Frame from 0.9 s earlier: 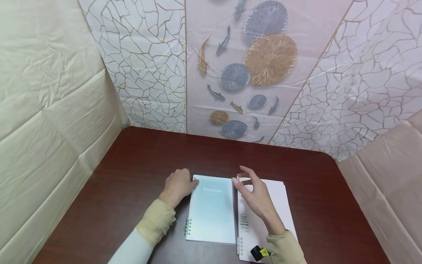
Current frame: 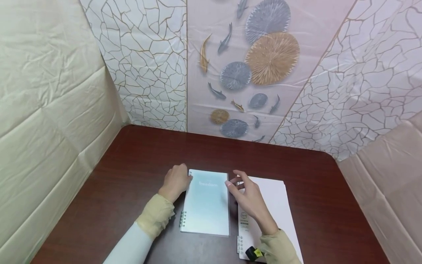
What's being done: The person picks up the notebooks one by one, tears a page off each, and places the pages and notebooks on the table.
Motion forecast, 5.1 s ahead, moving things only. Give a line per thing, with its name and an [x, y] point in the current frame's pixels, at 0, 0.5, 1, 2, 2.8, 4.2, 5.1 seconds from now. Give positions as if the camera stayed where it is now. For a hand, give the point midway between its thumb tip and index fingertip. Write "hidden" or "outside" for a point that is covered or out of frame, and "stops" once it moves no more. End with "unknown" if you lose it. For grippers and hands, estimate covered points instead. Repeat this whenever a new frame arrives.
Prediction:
teal spiral notebook: [206, 202] [203, 197] [203, 197] [204, 197] [205, 196] [204, 197] [200, 196]
left hand: [194, 177] [191, 174] [191, 176] [194, 183] [195, 179] [212, 164] [182, 159]
right hand: [233, 175] [229, 180] [227, 187] [226, 193] [227, 188] [207, 187] [221, 178]

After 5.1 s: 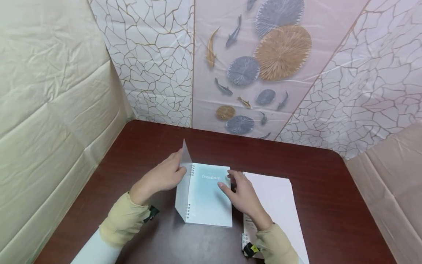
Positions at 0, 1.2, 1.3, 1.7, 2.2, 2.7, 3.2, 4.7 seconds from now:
teal spiral notebook: [206, 194] [196, 193] stops
left hand: [188, 156] [161, 173] [163, 174] [176, 177] [182, 182] unknown
right hand: [226, 176] [226, 188] [227, 187] unknown

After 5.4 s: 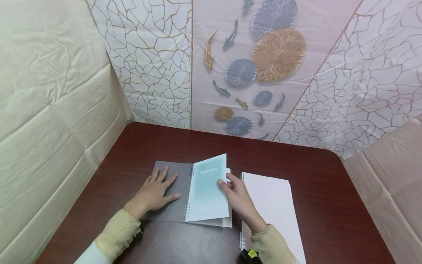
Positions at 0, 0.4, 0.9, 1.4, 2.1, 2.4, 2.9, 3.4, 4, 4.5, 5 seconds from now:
left hand: [182, 182] [184, 160] [189, 160] [174, 168] [171, 178] [170, 184] [170, 186] [170, 187] [181, 176] unknown
right hand: [222, 177] [210, 172] [189, 182] [200, 183] [214, 181] [217, 185] [219, 188] stops

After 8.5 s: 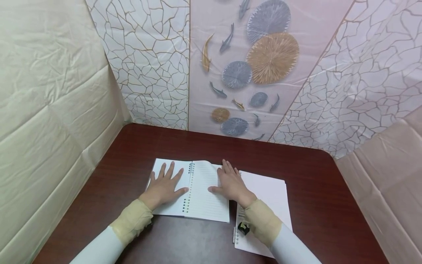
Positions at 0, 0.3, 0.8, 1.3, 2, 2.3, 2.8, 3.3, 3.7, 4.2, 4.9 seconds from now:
right hand: [218, 177] [215, 175] [214, 162] [222, 164] [221, 168] stops

